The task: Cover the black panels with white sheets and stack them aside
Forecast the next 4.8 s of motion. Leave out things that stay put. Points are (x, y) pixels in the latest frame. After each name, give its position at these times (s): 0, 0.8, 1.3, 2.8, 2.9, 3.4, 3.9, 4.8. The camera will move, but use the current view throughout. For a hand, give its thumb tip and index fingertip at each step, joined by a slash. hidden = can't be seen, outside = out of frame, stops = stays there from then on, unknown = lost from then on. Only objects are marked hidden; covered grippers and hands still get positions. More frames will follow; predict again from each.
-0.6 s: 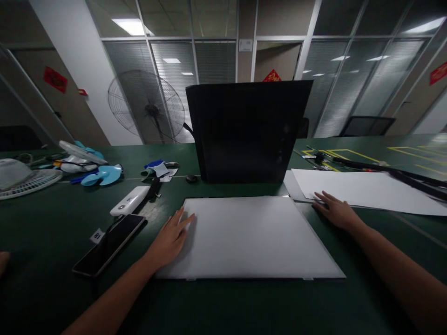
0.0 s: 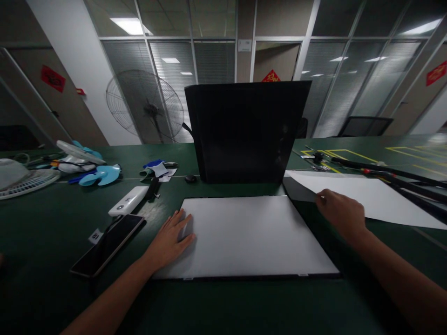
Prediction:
opaque white sheet: (367, 195) (291, 236) (247, 236) (241, 235) stops
translucent white sheet: (290, 186) (290, 186) (290, 186) (323, 225) (304, 230) (250, 233) (240, 237) (242, 235)
right hand: (318, 197)/(321, 198) (271, 232)/(273, 231) (269, 232)/(267, 216) (277, 225)/(278, 226) (261, 247)/(259, 244) (260, 249)/(261, 226) (255, 274)/(255, 238) (255, 283)/(246, 262)

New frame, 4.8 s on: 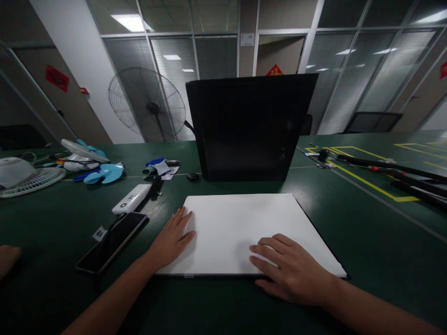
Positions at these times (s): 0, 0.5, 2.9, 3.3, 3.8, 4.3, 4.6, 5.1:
black flat panel: (244, 234) (247, 233) hidden hidden hidden (280, 283) (240, 242) (239, 240)
opaque white sheet: (244, 234) (247, 224) hidden (350, 185) stops
translucent white sheet: (244, 234) (247, 225) hidden hidden hidden hidden hidden hidden
left hand: (194, 231)/(193, 214) (177, 224)/(189, 212) (191, 226)/(193, 210) (190, 226)/(194, 211) (191, 226)/(194, 212) (180, 212)/(188, 208) (191, 230)/(189, 212) (193, 228)/(189, 210)
right hand: (259, 283)/(249, 261) (286, 282)/(267, 269) unknown

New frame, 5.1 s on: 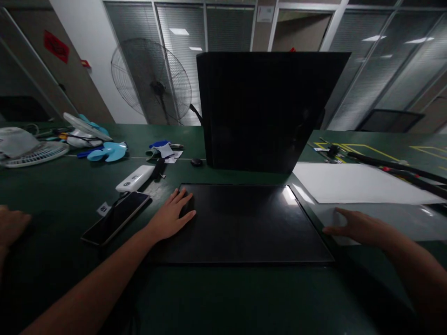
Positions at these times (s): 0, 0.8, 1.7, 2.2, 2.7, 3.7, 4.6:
glossy grey translucent film: (384, 221) (331, 228) (262, 228) (247, 226) stops
translucent white sheet: hidden hidden hidden hidden hidden (370, 196) (321, 238)
left hand: (195, 212)/(192, 195) (198, 212)/(201, 195) (200, 222)/(197, 190) (198, 213)/(194, 212) (196, 217)/(201, 202) (198, 216)/(200, 200) (200, 214)/(199, 199)
right hand: (328, 225)/(336, 217) (265, 250)/(263, 220) (281, 224)/(275, 209) (307, 210)/(299, 200) (302, 205)/(303, 198) (332, 200)/(330, 202) (273, 237)/(271, 226)

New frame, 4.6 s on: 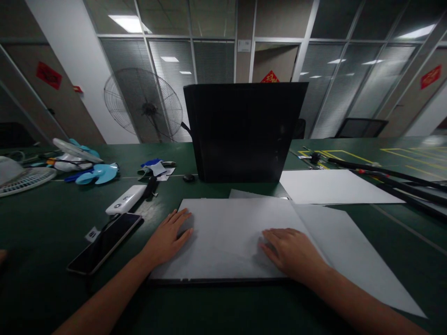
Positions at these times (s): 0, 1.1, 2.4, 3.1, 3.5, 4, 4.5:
translucent white sheet: (307, 242) (241, 237) (238, 239) (238, 239) (238, 239) (238, 239) hidden
opaque white sheet: (335, 186) (335, 186) (335, 186) (349, 208) (288, 238) (273, 238) (245, 241)
right hand: (263, 245)/(261, 235) (269, 261)/(252, 246) (306, 206)/(309, 203) (310, 200)/(310, 203) (249, 258)/(244, 251) (273, 231)/(274, 231) (255, 261)/(248, 235)

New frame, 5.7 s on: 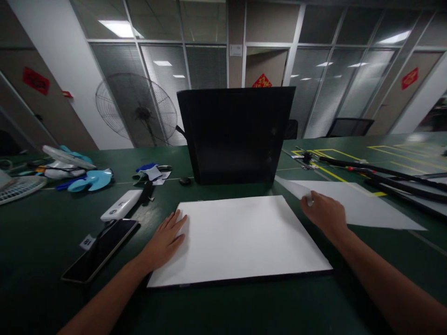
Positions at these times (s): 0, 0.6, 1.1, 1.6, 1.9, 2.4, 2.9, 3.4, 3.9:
opaque white sheet: (235, 237) (235, 237) (235, 237) (235, 237) (235, 237) (235, 237) (235, 237) (237, 233) (241, 225)
translucent white sheet: (346, 203) (306, 239) (258, 242) (244, 237) (235, 241) (236, 237) (236, 237) (237, 233) (241, 225)
left hand: (184, 234)/(187, 217) (188, 233)/(187, 216) (189, 236)/(187, 216) (192, 240)/(186, 214) (190, 239)/(186, 215) (188, 235)/(186, 215) (187, 236)/(186, 216) (172, 224)/(182, 214) (180, 234)/(187, 214)
right hand: (305, 198)/(309, 202) (260, 236)/(260, 228) (248, 260)/(243, 232) (249, 257)/(249, 232) (247, 267)/(243, 235) (245, 278)/(242, 234) (248, 288)/(235, 259) (263, 289)/(249, 276) (286, 258)/(268, 248)

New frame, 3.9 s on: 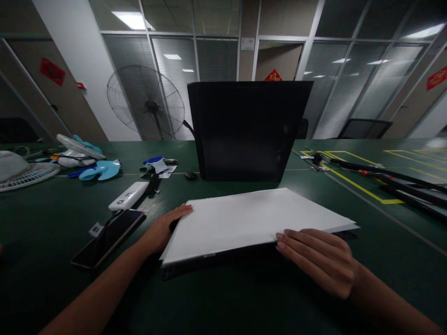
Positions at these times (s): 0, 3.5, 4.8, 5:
black flat panel: (248, 233) hidden (238, 234) (238, 234)
glossy grey translucent film: hidden (376, 227) (364, 226) (316, 231)
opaque white sheet: (248, 223) (337, 186) stops
left hand: (185, 228)/(192, 209) (185, 212)/(189, 204) (193, 228)/(193, 210) (193, 227)/(193, 210)

